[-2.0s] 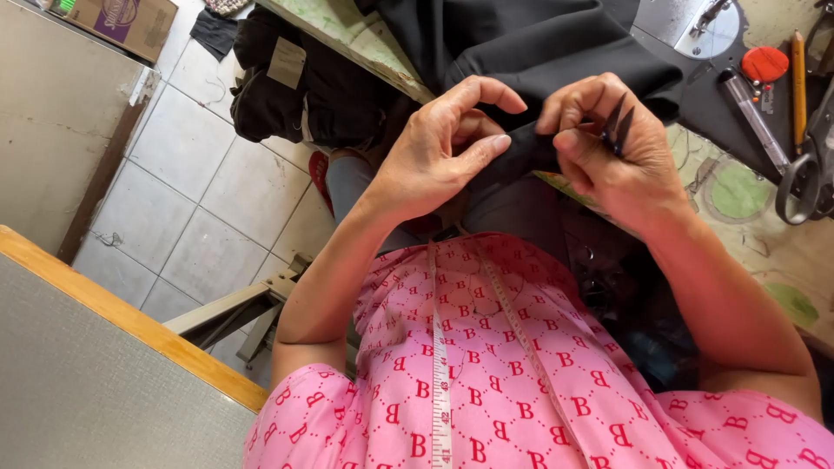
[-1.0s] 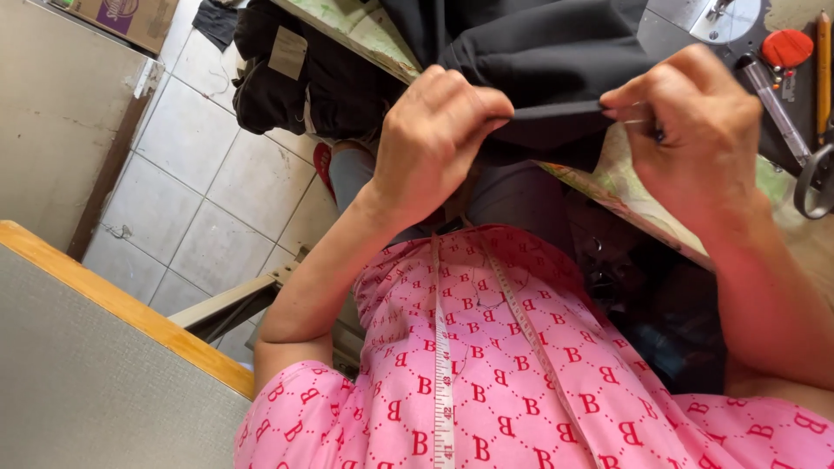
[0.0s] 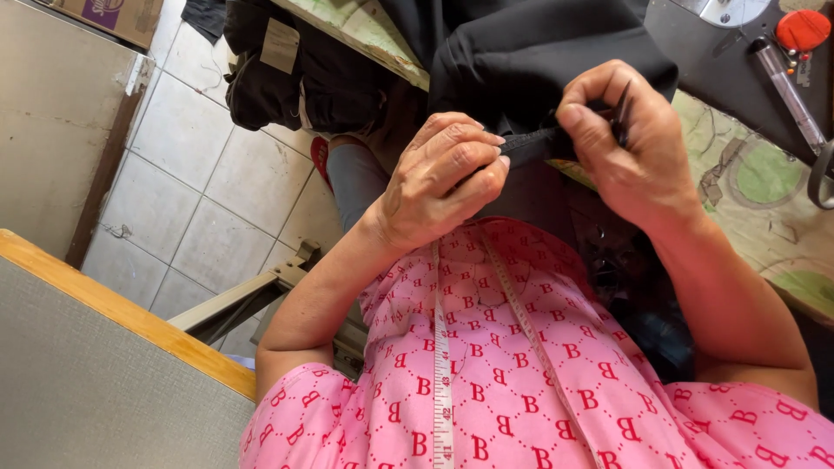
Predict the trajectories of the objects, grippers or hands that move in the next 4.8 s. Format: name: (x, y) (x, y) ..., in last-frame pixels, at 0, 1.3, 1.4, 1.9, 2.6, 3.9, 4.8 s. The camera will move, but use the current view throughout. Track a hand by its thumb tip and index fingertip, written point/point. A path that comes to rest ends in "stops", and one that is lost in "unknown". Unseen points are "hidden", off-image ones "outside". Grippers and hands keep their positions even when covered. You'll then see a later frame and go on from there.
black trousers: (534, 63) (533, 63) (533, 62) (539, 47) (545, 47) (519, 60) (508, 54)
small black thread snips: (622, 120) (702, 18) (702, 10) (649, 81) (668, 23) (608, 42) (559, 128)
left hand: (504, 151)/(493, 178) (496, 142)/(491, 123) (517, 133)/(512, 112) (526, 89)/(520, 76) (508, 95)/(512, 80) (499, 112)/(493, 101) (500, 107)/(509, 134)
right hand: (563, 106)/(574, 116) (630, 36)/(635, 41) (628, 25)/(632, 32) (574, 72)/(577, 68) (590, 40)/(610, 39) (575, 70)/(593, 54) (522, 107)/(509, 110)

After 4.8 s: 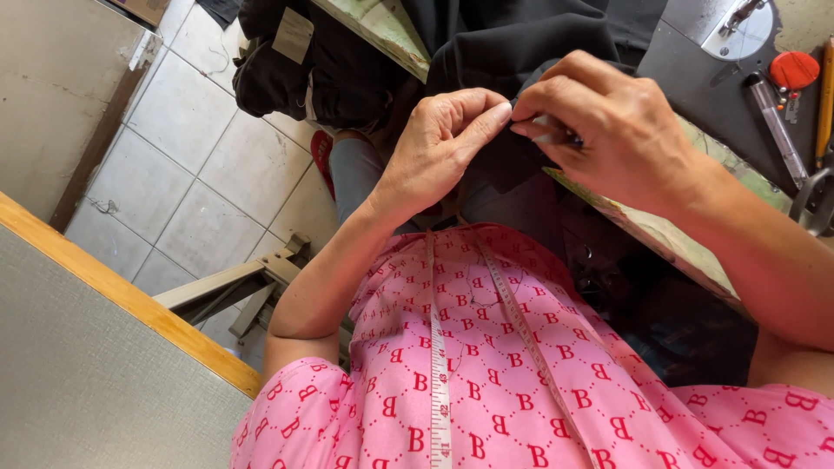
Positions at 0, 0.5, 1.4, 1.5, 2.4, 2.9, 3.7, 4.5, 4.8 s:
black trousers: (521, 59) (522, 61) (524, 58) (520, 59) (521, 63) (526, 62) (509, 65) (543, 66) (543, 62)
small black thread snips: (563, 134) (590, 81) (590, 151) (570, 164) (582, 152) (557, 162) (599, 82) (677, 12) (609, 97)
left hand: (510, 108)/(515, 136) (501, 106)/(494, 131) (489, 117)/(495, 120) (496, 123)/(499, 128) (530, 135)/(537, 142) (530, 136)/(523, 151) (467, 126)/(500, 113) (511, 103)/(490, 95) (528, 106)/(521, 86)
right hand: (529, 111)/(518, 112) (592, 72)/(594, 45) (545, 135)/(557, 118) (512, 159)/(554, 130) (529, 139)/(545, 135) (563, 128)/(555, 137) (553, 139)/(554, 111) (618, 16)/outside (568, 115)/(580, 109)

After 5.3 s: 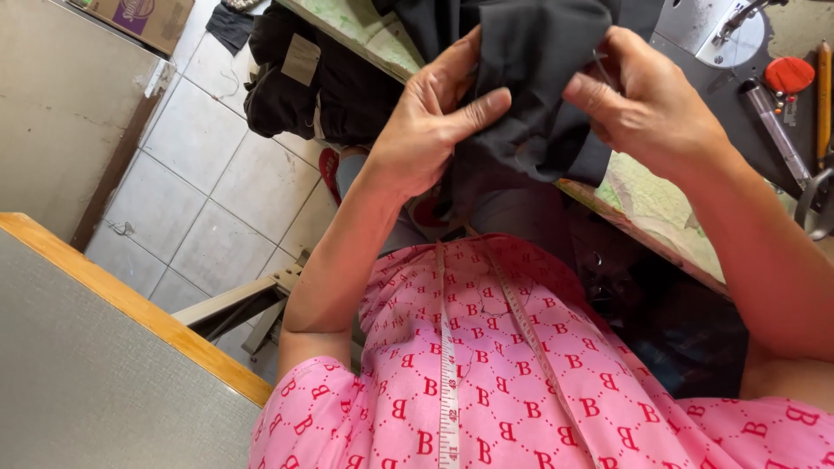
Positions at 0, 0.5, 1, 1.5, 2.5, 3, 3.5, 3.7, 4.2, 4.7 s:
black trousers: (537, 68) (503, 59) (502, 61) (506, 61) (523, 61) (513, 68) (506, 72) (511, 68) (525, 64) (537, 67)
small black thread snips: (607, 73) (573, 76) (594, 72) (581, 150) (541, 189) (584, 121) (612, 32) (609, 13) outside outside
left hand: (508, 98)/(504, 24) (467, 68)/(473, 62) (451, 79)/(459, 64) (476, 90)/(478, 70) (513, 144)/(507, 126) (484, 134)/(497, 91) (440, 75)/(430, 72) (467, 118)/(459, 84) (465, 72)/(453, 74) (487, 116)/(482, 98)
right hand: (561, 73)/(561, 52) (514, 98)/(544, 89) (540, 95)/(566, 94) (518, 127)/(536, 122) (558, 169)/(523, 143) (532, 153)/(553, 76) (565, 36)/(569, 41) (565, 19)/(567, 46) outside/(628, 26) (559, 14)/(632, 19)

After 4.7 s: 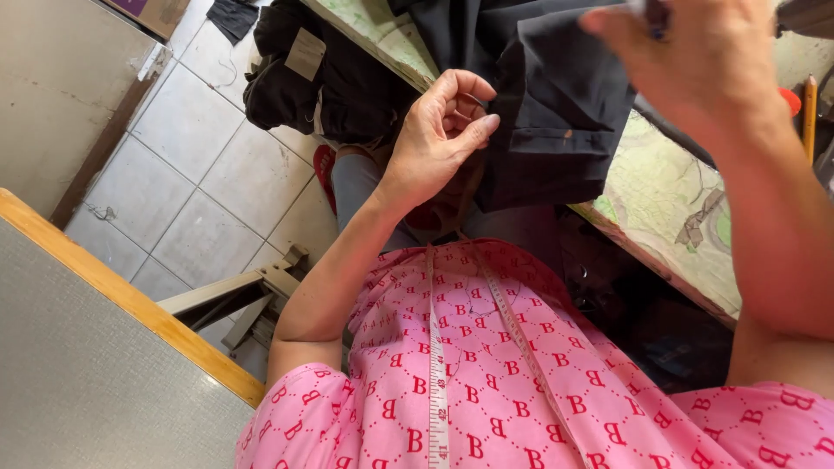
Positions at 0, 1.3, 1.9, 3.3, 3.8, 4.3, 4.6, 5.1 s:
black trousers: (547, 76) (551, 64) (575, 68) (561, 70) (554, 63) (554, 62) (560, 74) (569, 73)
small black thread snips: (652, 13) (711, 32) (672, 40) (656, 19) (653, 7) outside outside outside
left hand: (495, 120)/(491, 101) (556, 140)/(567, 133) (542, 83)/(565, 49) (518, 96)/(551, 52) (523, 66)/(522, 52) (546, 105)/(527, 49) (559, 118)/(545, 59) (556, 109)/(532, 45)
right hand: (569, 26)/(638, 37) (635, 57)/(639, 35) (598, 57)/(620, 46) (593, 28)/(599, 23) (596, 11)/(606, 13) outside (556, 47)/(547, 32) (612, 28)/(637, 8)

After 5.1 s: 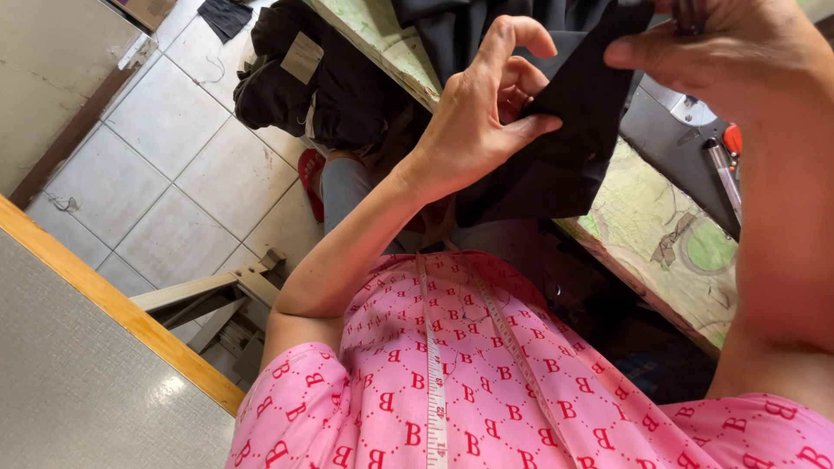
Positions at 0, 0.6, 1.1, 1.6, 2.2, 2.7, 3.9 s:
black trousers: (573, 94) (574, 85) (537, 75) (569, 85) (536, 55) (470, 34) (472, 85)
small black thread snips: (687, 16) (737, 22) (716, 41) (643, 177) (631, 166) hidden (479, 174)
left hand: (560, 126)/(545, 64) (536, 109)/(564, 111) outside/(472, 21) (556, 21)/(542, 35) (568, 168)/(565, 164) (464, 145)/(458, 139) (451, 161)/(441, 137)
right hand: (612, 57)/(635, 41) (635, 35)/(720, 60) (648, 14)/(670, 35) (611, 177)/(612, 154) (601, 172)/(617, 114) (538, 19)/(506, 5) (477, 180)/(480, 170)

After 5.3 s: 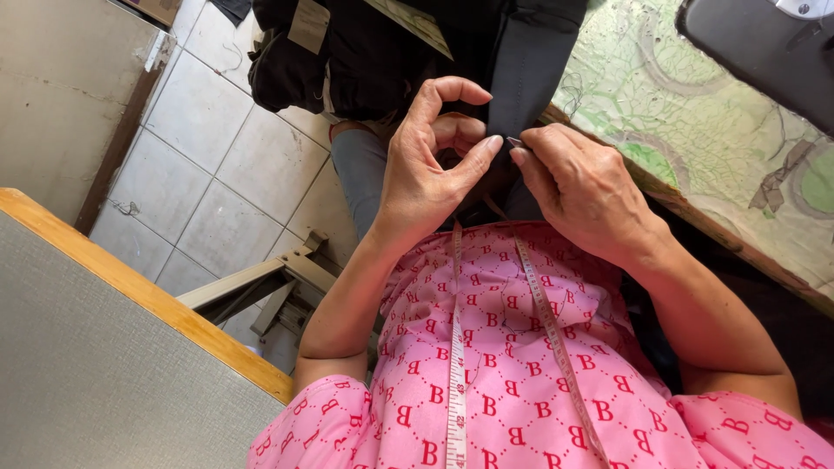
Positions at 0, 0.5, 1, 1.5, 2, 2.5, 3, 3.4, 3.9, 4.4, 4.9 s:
black trousers: (524, 46) (509, 48) (509, 50) (513, 48) (510, 49) (510, 48) (511, 47) (505, 47) (511, 48) (513, 48) (508, 41)
small black thread snips: (519, 145) (523, 134) (519, 135) (576, 143) (522, 121) (523, 116) (525, 125) (526, 132) (523, 132) (564, 133) (615, 78)
left hand: (498, 139)/(484, 103) (486, 131)/(470, 98) (490, 129)/(472, 99) (497, 136)/(480, 96) (493, 117)/(473, 86) (499, 116)/(477, 88) (491, 122)/(472, 97) (491, 121)/(470, 93) (497, 124)/(476, 95) (499, 123)/(482, 92) (496, 125)/(470, 76)
right hand: (519, 153)/(526, 150) (520, 141)/(527, 132) (518, 143)/(523, 130) (567, 99)/(569, 112) (520, 124)/(521, 117) (520, 124)/(526, 128) (559, 107)/(567, 109) (526, 135)/(526, 127) (522, 136)/(525, 130) (511, 136)/(543, 125) (541, 75)/(572, 59)

